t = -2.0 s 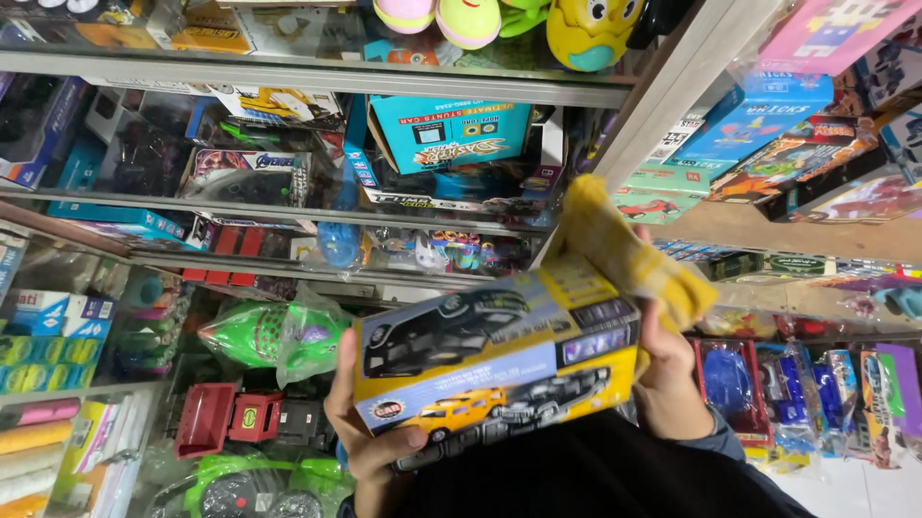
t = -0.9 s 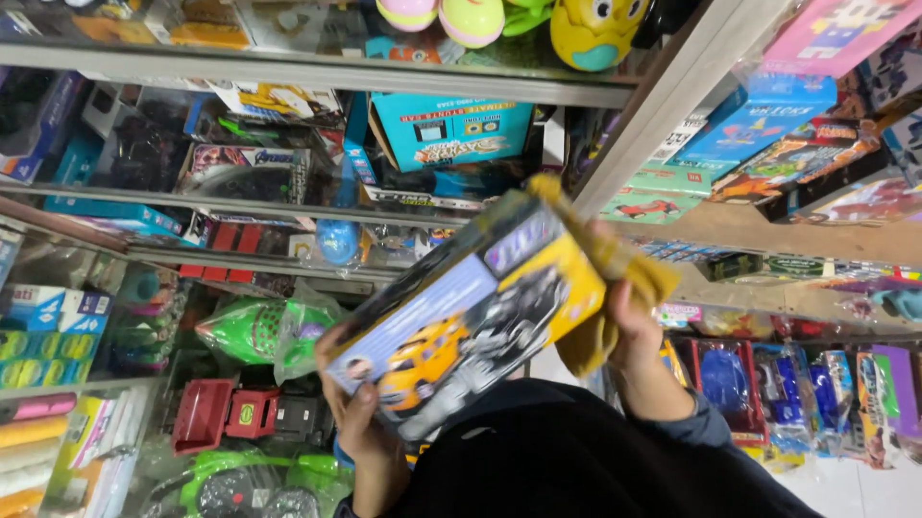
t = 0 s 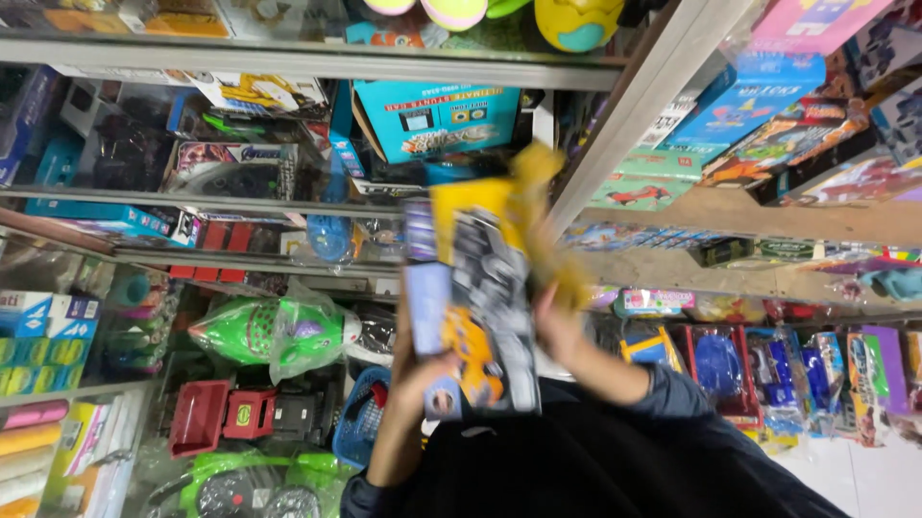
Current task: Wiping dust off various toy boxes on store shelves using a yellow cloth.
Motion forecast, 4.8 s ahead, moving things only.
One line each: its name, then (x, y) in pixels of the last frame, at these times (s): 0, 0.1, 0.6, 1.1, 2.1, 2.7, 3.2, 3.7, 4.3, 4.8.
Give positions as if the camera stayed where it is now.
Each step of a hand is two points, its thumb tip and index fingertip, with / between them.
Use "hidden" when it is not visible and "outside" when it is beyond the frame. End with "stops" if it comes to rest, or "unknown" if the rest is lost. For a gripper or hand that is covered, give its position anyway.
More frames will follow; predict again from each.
yellow and blue toy jeep box: (473, 299) (433, 280) (492, 311) (431, 282) (435, 292) (432, 296) (477, 313) (491, 324) (439, 295) (479, 314)
yellow checked cloth: (545, 230) (505, 280) (565, 221) (521, 311) (514, 280) (508, 305) (554, 267) (569, 256) (531, 304) (573, 289)
left hand: (455, 360)/(409, 277) (432, 343)/(397, 277) (472, 388)/(425, 271) (426, 355)/(371, 263) (421, 371)/(396, 300) (420, 376)/(377, 286) (454, 389)/(404, 279) (470, 408)/(417, 279) (436, 376)/(377, 272) (447, 389)/(409, 276)
right hand: (567, 273)/(554, 229) (553, 293)/(530, 242) (536, 381)/(516, 330) (556, 350)/(525, 295) (541, 353)/(514, 310) (541, 367)/(510, 296) (554, 319)/(539, 240) (605, 300)/(592, 244) (562, 348)/(528, 287) (561, 358)/(547, 283)

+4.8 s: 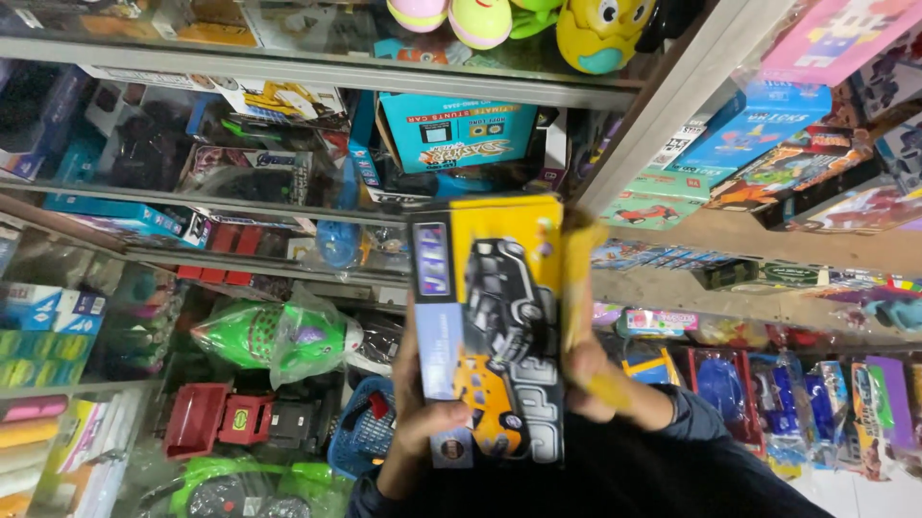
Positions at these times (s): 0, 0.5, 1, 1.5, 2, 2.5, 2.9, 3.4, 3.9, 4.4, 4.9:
yellow and blue toy jeep box: (487, 331) (414, 290) (513, 344) (442, 308) (477, 325) (439, 317) (405, 301) (436, 299) (494, 369) (471, 352) (452, 349)
yellow checked cloth: (582, 308) (525, 348) (599, 252) (528, 333) (552, 282) (532, 337) (515, 341) (564, 299) (590, 284) (580, 275) (581, 293)
left hand: (453, 408)/(418, 289) (427, 373)/(354, 292) (483, 424)/(436, 298) (438, 392)/(379, 276) (461, 409)/(402, 293) (438, 405)/(373, 282) (415, 382)/(342, 290) (480, 377)/(421, 319) (438, 409)/(359, 304) (406, 399)/(368, 331) (401, 407)/(363, 343)
right hand: (568, 377)/(556, 301) (556, 436)/(545, 427) (594, 336)/(590, 208) (558, 401)/(540, 328) (576, 369)/(552, 318) (549, 371)/(526, 298) (557, 414)/(523, 372) (563, 346)/(558, 278) (602, 341)/(601, 251) (606, 272)/(556, 225) (605, 296)/(560, 233)

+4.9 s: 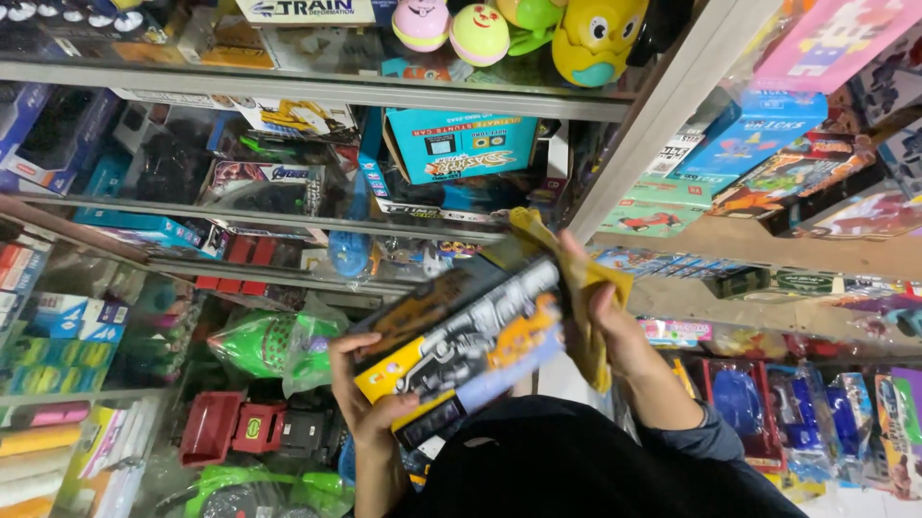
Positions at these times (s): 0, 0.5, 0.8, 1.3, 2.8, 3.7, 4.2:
yellow and blue toy jeep box: (458, 345) (452, 348) (474, 364) (506, 382) (467, 365) (449, 363) (489, 385)
yellow checked cloth: (582, 291) (579, 294) (579, 282) (581, 264) (571, 287) (581, 324) (565, 256)
left hand: (409, 401)/(373, 341) (404, 418)/(364, 355) (410, 426)/(381, 349) (429, 432)/(411, 363) (404, 424)/(376, 348) (382, 434)/(360, 352) (408, 440)/(393, 361)
right hand: (604, 291)/(561, 234) (610, 295)/(573, 242) (622, 300)/(579, 244) (630, 284)/(587, 226) (611, 300)/(560, 241) (624, 325)/(574, 267) (617, 282)/(562, 219)

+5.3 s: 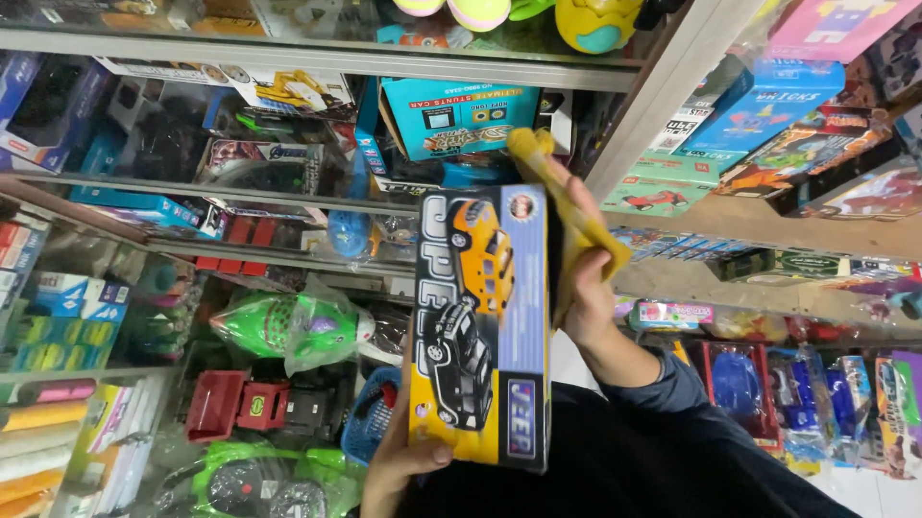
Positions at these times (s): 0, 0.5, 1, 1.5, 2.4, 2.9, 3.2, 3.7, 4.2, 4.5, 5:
yellow and blue toy jeep box: (481, 325) (450, 320) (467, 317) (469, 323) (447, 301) (430, 287) (428, 285) (430, 279) (434, 277) (448, 291) (465, 309)
yellow checked cloth: (568, 216) (485, 287) (523, 222) (526, 255) (529, 327) (537, 339) (545, 342) (544, 321) (547, 315) (549, 316) (546, 280)
left hand: (444, 456)/(421, 334) (433, 362)/(386, 280) (448, 364)/(401, 268) (449, 372)/(401, 278) (431, 351)/(386, 265) (418, 338)/(358, 258) (415, 340)/(361, 258) (429, 335)/(357, 257) (430, 337)/(363, 263) (439, 346)/(381, 261) (451, 366)/(391, 267)
right hand: (599, 256)/(571, 175) (537, 362)/(504, 347) (567, 292)/(526, 200) (578, 319)/(511, 208) (581, 390)/(524, 284) (586, 391)/(528, 290) (583, 395)/(530, 294) (610, 398)/(573, 293) (600, 349)/(528, 265) (594, 354)/(533, 263) (596, 346)/(538, 234)

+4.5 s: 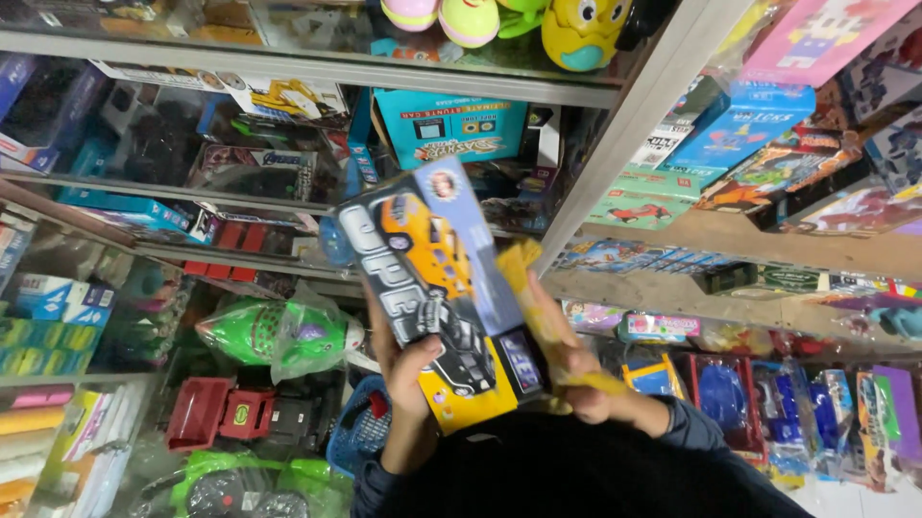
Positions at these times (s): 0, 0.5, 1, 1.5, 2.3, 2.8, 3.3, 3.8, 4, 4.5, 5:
yellow and blue toy jeep box: (438, 294) (454, 312) (457, 324) (480, 342) (460, 336) (450, 325) (491, 347) (407, 300) (414, 287) (465, 341) (440, 337)
yellow checked cloth: (536, 319) (533, 284) (535, 295) (554, 260) (532, 300) (527, 295) (566, 257) (509, 344) (545, 313) (558, 261) (573, 308)
left hand: (428, 348)/(372, 263) (438, 366)/(383, 269) (441, 375)/(396, 285) (460, 391)/(409, 279) (437, 385)/(408, 296) (434, 378)/(395, 279) (463, 388)/(428, 282) (390, 351)/(360, 283) (438, 344)/(395, 299) (399, 374)/(335, 286) (374, 382)/(331, 307)
right hand: (578, 357)/(521, 268) (580, 348)/(527, 240) (581, 356)/(527, 243) (589, 341)/(559, 229) (564, 349)/(526, 244) (593, 358)/(515, 282) (590, 322)/(549, 230) (558, 410)/(511, 361) (541, 352)/(541, 271) (584, 297)/(572, 223) (595, 302)/(555, 234)

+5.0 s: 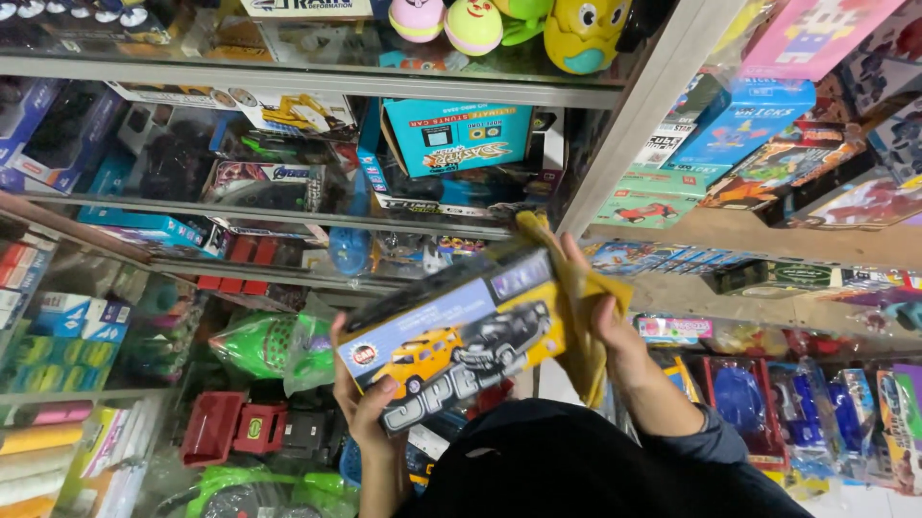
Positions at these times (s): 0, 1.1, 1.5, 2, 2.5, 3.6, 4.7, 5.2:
yellow and blue toy jeep box: (452, 337) (459, 297) (478, 307) (495, 306) (485, 313) (441, 284) (458, 294) (469, 314)
yellow checked cloth: (582, 305) (531, 309) (503, 317) (471, 291) (483, 302) (557, 254) (477, 335) (488, 294)
left hand: (389, 383)/(345, 312) (374, 350)/(346, 300) (391, 346)/(365, 295) (423, 343)/(397, 302) (403, 339)/(380, 289) (359, 356)/(335, 304) (377, 350)/(342, 308) (403, 349)/(357, 302)
right hand: (603, 296)/(561, 234) (496, 379)/(456, 365) (507, 381)/(441, 341) (442, 369)/(404, 297) (466, 388)/(419, 330) (494, 336)/(464, 301) (494, 378)/(454, 340) (478, 348)/(435, 310)

